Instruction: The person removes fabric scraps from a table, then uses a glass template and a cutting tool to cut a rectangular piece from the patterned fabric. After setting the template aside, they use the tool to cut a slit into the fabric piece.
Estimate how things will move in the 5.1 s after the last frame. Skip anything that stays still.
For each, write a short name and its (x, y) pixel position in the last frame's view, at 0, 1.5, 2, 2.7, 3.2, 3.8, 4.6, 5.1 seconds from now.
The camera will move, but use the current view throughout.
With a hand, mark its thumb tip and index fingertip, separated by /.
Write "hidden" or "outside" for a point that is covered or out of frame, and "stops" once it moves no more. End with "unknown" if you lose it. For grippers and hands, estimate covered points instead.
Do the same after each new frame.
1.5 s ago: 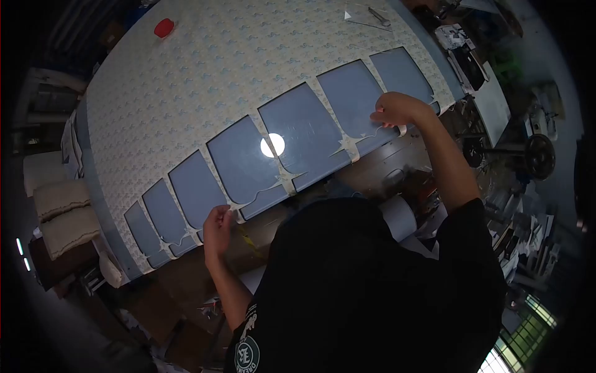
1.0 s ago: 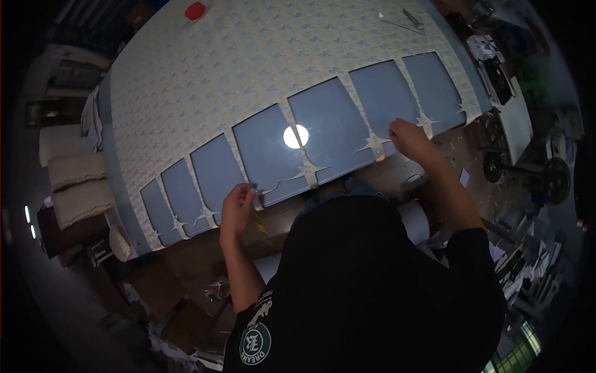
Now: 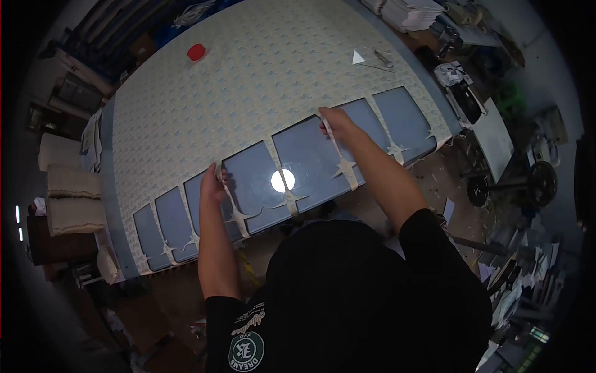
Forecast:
cream patterned fabric sheet: (250, 89) (216, 96) (236, 97) (233, 105) (224, 112) (297, 47) stops
metal utility knife: (383, 59) (383, 59) (383, 59) (383, 59) (383, 59) (383, 59) (379, 58) (400, 70)
left hand: (212, 160)/(220, 167) (214, 168)/(219, 178) (217, 170)/(219, 180) (232, 200)/(225, 205) (165, 203)/(155, 198) (198, 238)/(192, 239) (305, 120)/(286, 113) (409, 67)/(405, 66)
right hand: (319, 106)/(317, 118) (330, 109)/(337, 123) (329, 114)/(334, 128) (352, 148)/(355, 149) (356, 151)/(359, 154) (373, 127)/(376, 128) (382, 61)/(386, 58) (406, 71)/(406, 68)

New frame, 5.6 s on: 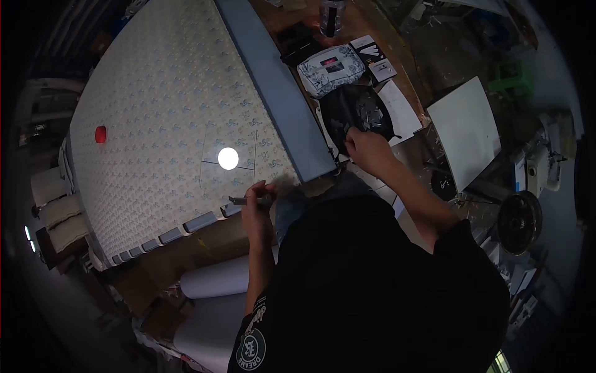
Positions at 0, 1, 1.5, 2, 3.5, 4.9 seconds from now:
metal utility knife: (250, 200) (266, 167) (269, 169) (268, 176) (255, 194) (253, 202)
small metal blade piece: hidden (290, 156) (270, 165) (270, 173) (251, 184) (266, 174)
left hand: (249, 190)/(264, 182) (261, 168)/(273, 156) (265, 173)/(265, 152) (268, 181)/(262, 156) (248, 196)/(259, 189) (243, 200)/(254, 192)
right hand: (345, 145)/(348, 141) (297, 159)/(296, 152) (271, 165)/(271, 173) (273, 171)/(276, 180) (250, 182)/(255, 184) (265, 176)/(269, 172)

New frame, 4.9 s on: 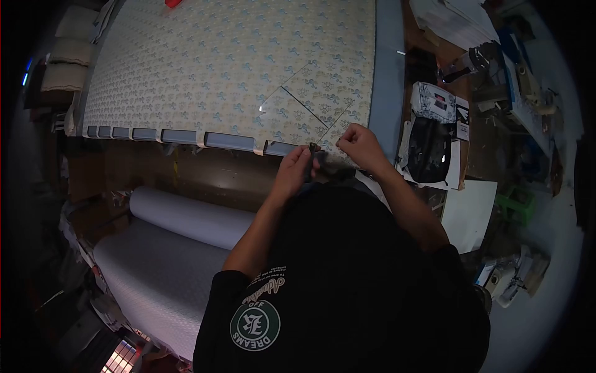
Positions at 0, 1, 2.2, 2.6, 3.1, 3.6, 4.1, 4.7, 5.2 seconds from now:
metal utility knife: (312, 157) (329, 157) (328, 161) (329, 161) (330, 162) (331, 162) (321, 154) (329, 147) (334, 144)
small metal blade piece: (339, 141) (352, 131) (352, 131) (352, 131) (352, 131) (352, 131) (351, 130) (339, 133) (339, 134)
left hand: (307, 148)/(319, 148) (326, 152)/(335, 155) (324, 155)/(332, 161) (324, 155)/(334, 157) (329, 159)/(338, 151) (328, 158)/(337, 151) (319, 150)/(328, 142) (326, 142)/(333, 135) (332, 142)/(338, 132)
right hand: (338, 142)/(343, 141) (338, 143)/(338, 143) (334, 148)/(333, 150) (336, 147)/(335, 149) (338, 148)/(337, 149) (339, 151)/(338, 154) (351, 135)/(351, 130) (346, 135)/(345, 132) (348, 145)/(341, 138)

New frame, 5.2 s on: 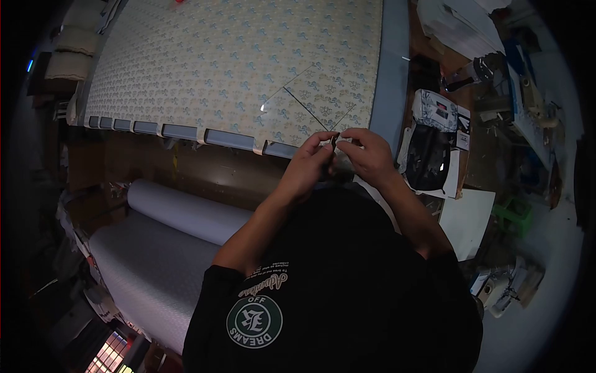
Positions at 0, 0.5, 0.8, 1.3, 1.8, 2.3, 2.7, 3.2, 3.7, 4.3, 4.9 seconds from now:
metal utility knife: (332, 147) (337, 143) (345, 143) (378, 153) (378, 157) (363, 170) (358, 143) (337, 138) (338, 125) (337, 129) (337, 130)
small metal blade piece: (338, 138) (341, 136) (351, 135) (426, 158) (433, 168) hidden hidden hidden hidden hidden hidden
left hand: (331, 146)/(338, 136) (332, 140)/(340, 133) (341, 140)/(347, 132) (376, 149)/(385, 146) (376, 154)/(380, 148) (364, 168)/(359, 164) (269, 124)/(271, 103) (280, 137)/(283, 108) (278, 144)/(276, 120) stops
right hand: (347, 149)/(340, 142) (340, 142)/(347, 140) (346, 138)/(349, 139) (420, 159)/(422, 158) (426, 170)/(427, 168) (358, 189)/(354, 164) (348, 156)/(355, 136) (305, 154)/(319, 142) (307, 150)/(319, 133) stops

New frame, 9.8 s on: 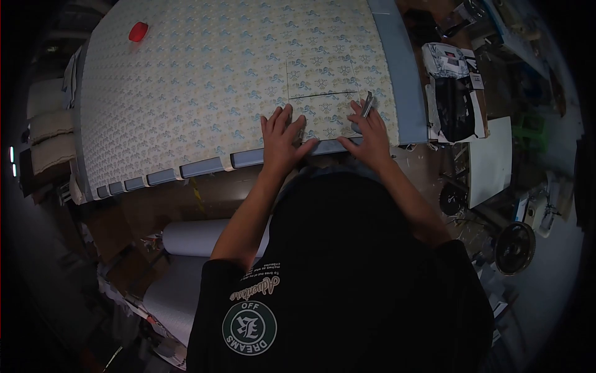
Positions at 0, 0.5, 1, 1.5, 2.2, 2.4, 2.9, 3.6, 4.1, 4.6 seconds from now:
metal utility knife: (366, 107) (392, 127) (391, 123) (381, 132) (371, 141) (371, 141) (369, 143) (370, 144) (374, 134) (379, 130)
left hand: (314, 142)/(303, 120) (311, 139)/(302, 121) (338, 116)/(335, 73) (340, 115)/(336, 70) (342, 120)/(338, 69) (342, 120)/(338, 69) (341, 121)/(338, 69) (337, 117)/(337, 69) stops
right hand: (342, 139)/(350, 119) (371, 128)/(381, 115) (387, 128)/(392, 122) (375, 134)/(378, 126) (368, 143)/(371, 137) (368, 143)/(372, 138) (365, 144)/(368, 135) (362, 144)/(362, 133) (372, 138)/(370, 128) (376, 135)/(373, 126)

